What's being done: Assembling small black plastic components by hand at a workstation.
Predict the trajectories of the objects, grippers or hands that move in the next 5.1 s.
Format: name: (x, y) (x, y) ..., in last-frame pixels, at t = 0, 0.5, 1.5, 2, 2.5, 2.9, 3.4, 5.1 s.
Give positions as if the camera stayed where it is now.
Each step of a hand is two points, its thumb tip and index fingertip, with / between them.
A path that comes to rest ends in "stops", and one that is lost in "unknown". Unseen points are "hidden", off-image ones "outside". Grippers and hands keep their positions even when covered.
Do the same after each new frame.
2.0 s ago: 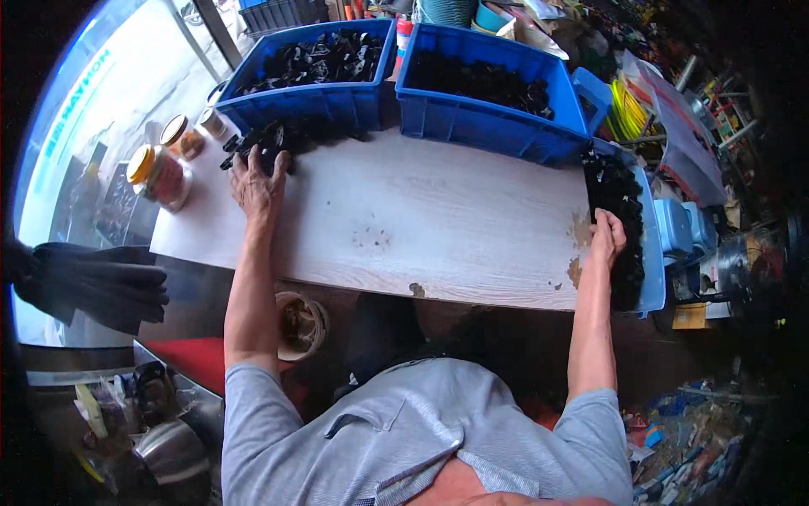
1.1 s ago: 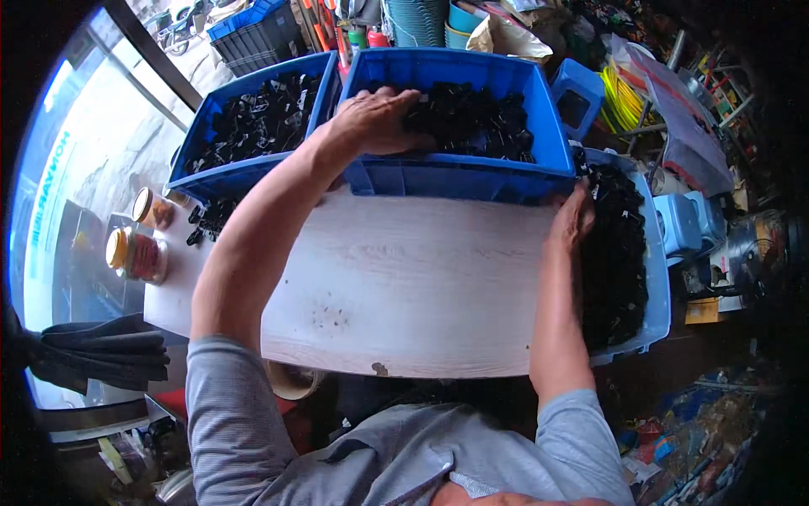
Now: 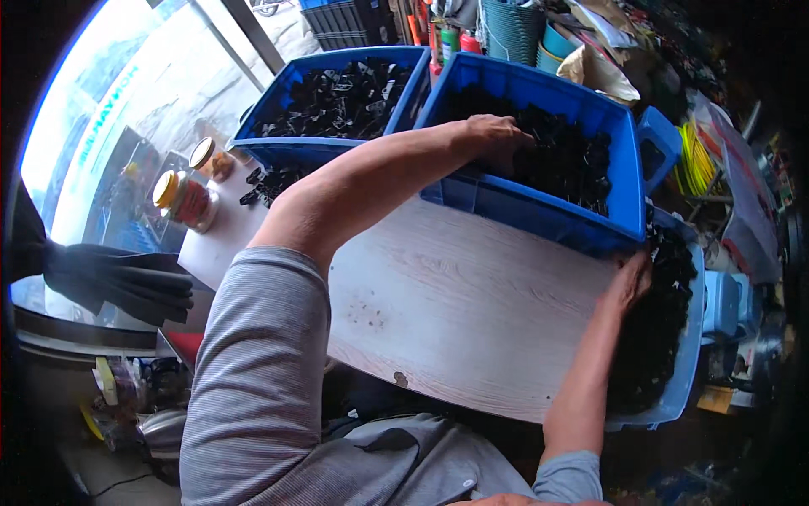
handful of black plastic parts: hidden hidden (527, 151) (540, 153) (528, 107) (579, 137) (530, 240) (507, 256)
left hand: (504, 175)/(527, 147) (514, 174)/(540, 148) (515, 173)/(530, 153) (527, 164)/(549, 155) (533, 122)/(546, 97) (584, 170)/(591, 133) (523, 270)/(544, 255) (560, 179)/(565, 144)
right hand: (646, 247)/(640, 239) (642, 245)/(639, 239) (633, 242)/(633, 235) (636, 249)/(638, 241) (626, 240)/(623, 238) (630, 240)/(626, 235) (627, 242)/(625, 237) (628, 248)/(629, 243)

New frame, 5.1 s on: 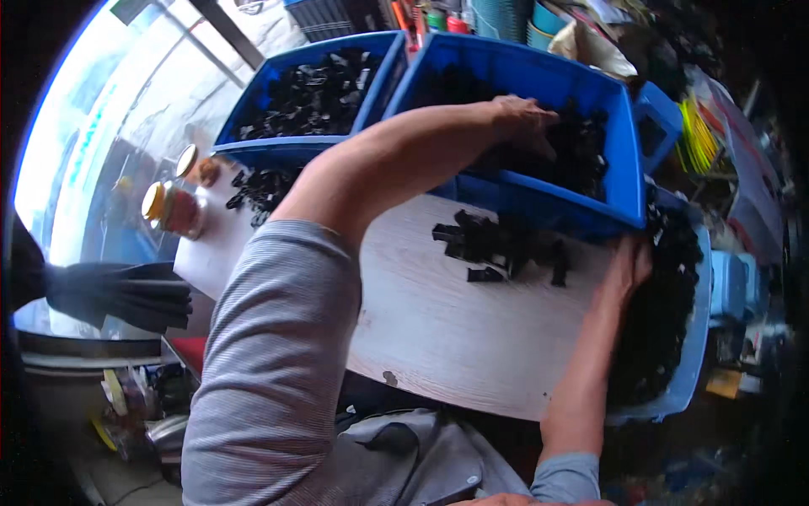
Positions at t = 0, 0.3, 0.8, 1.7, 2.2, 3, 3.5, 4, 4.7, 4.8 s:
handful of black plastic parts: hidden hidden hidden (545, 140) (549, 93) (497, 237) hidden hidden hidden hidden
left hand: (552, 159)/(555, 122) (540, 156)/(548, 127) (544, 153)/(550, 132) (541, 151)/(554, 131) (562, 118)/(556, 96) (490, 265)/(512, 244) (468, 397)/(496, 366) (464, 292)/(484, 255) (483, 223)/(499, 174) (489, 149)/(498, 104)

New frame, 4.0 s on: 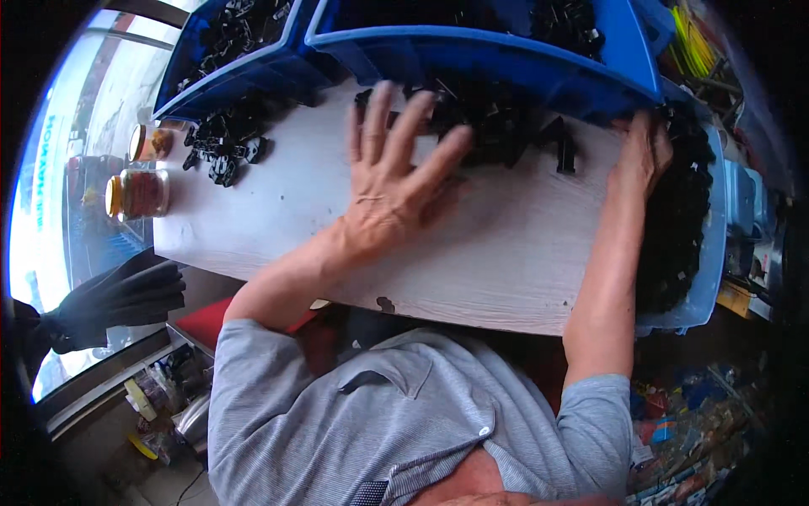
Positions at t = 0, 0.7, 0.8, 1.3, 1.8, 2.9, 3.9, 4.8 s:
handful of black plastic parts: hidden hidden hidden hidden hidden outside (486, 107) hidden
left hand: (458, 190)/(474, 142) (465, 99)/(475, 35) (458, 15)/outside (452, 9)/outside (461, 11)/outside outside (488, 146)/(534, 119) (492, 10)/outside

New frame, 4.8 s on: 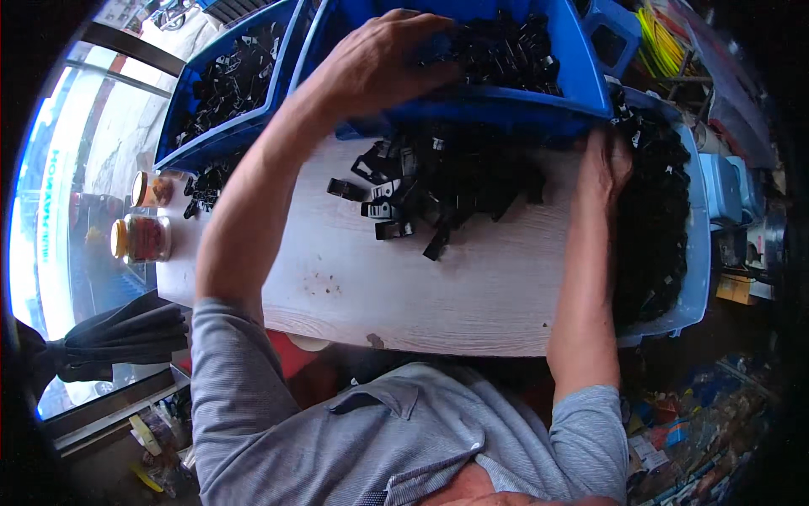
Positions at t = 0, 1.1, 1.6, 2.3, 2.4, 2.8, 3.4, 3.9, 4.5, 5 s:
handful of black plastic parts: hidden (478, 70) (472, 61) (436, 17) (421, 38) (424, 121) hidden hidden hidden hidden
black plastic housing: hidden hidden hidden hidden hidden hidden (392, 113) (335, 183) (328, 242) (328, 242)
left hand: (439, 61)/(452, 19) (474, 98)/(496, 74) (464, 78)/(483, 53) (462, 48)/(466, 6) (442, 73)/(457, 19) (433, 178)/(454, 156) (418, 156)/(408, 131) (325, 199)/(325, 176) (265, 233)/(249, 220) (249, 231)/(239, 216)
right hand: (596, 124)/(593, 121) (595, 124)/(599, 115) (598, 125)/(601, 118) (590, 125)/(584, 129) (592, 124)/(584, 128) (596, 124)/(594, 119) (601, 117)/(603, 113) (603, 113)/(597, 111) (606, 109)/(604, 106) (633, 126)/(633, 125)

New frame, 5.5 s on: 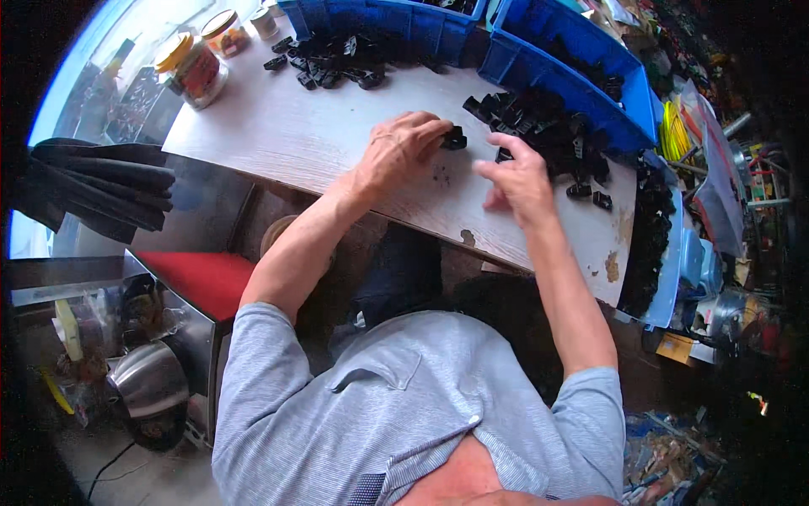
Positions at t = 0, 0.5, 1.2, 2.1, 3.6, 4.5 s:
black plastic housing: (454, 138) (459, 149) (464, 153) hidden hidden hidden
black plastic housing: (602, 200) (602, 200) (602, 200) (578, 192) (542, 213) (503, 193)
left hand: (436, 138)/(448, 122) (442, 156)/(459, 140) (443, 162)/(467, 143) (371, 89)/(371, 77) (515, 212)/(537, 195) (478, 181)/(485, 171)
right hand: (481, 164)/(490, 140) (464, 161)/(465, 142) (465, 164)/(463, 146) (577, 189)/(579, 184) (550, 221)/(546, 226) (497, 203)/(501, 186)

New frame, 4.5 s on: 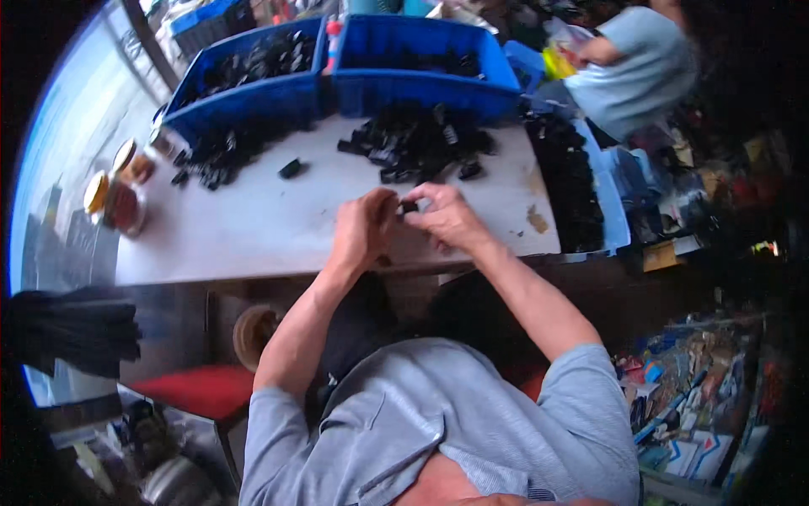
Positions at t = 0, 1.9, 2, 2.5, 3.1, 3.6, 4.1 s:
left hand: (384, 207)/(387, 195) (395, 218)/(413, 197) (395, 219)/(412, 198) (391, 225)/(415, 198) (388, 235)/(411, 203) (382, 252)/(405, 205) (299, 142)/(303, 118)
right hand: (406, 218)/(405, 202) (420, 216)/(416, 203) (420, 216)/(416, 203) (424, 216)/(418, 201) (413, 221)/(407, 208) (408, 223)/(406, 208) (455, 202)/(459, 197)

